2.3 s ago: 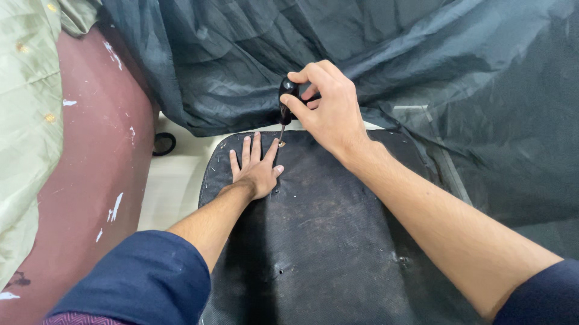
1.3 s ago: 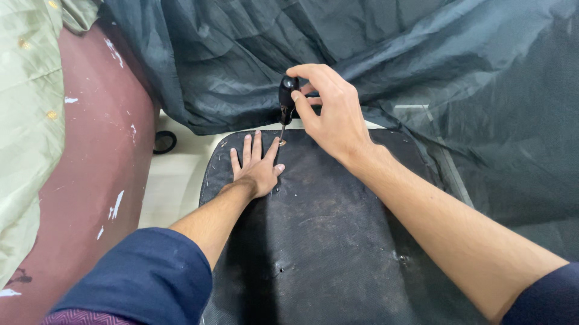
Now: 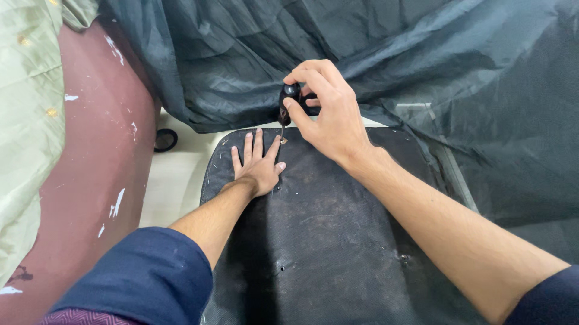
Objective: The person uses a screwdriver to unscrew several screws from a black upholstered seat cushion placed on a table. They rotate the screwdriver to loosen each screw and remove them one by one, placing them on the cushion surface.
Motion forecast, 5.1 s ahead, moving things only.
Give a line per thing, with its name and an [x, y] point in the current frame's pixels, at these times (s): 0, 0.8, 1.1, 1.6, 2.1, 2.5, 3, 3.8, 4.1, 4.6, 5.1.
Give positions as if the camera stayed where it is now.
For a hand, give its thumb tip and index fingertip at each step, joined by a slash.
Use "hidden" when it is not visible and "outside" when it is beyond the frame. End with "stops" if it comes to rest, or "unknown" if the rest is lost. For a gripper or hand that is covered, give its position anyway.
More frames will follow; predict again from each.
right hand: [287, 102]/[288, 80] [290, 98]/[287, 75] [293, 98]/[285, 75] [293, 97]/[283, 74] [288, 95]/[282, 71] [290, 99]/[293, 81] [291, 99]/[302, 83] [285, 88]/[304, 76] [290, 88]/[296, 71] [297, 93]/[307, 75] [293, 95]/[305, 75]

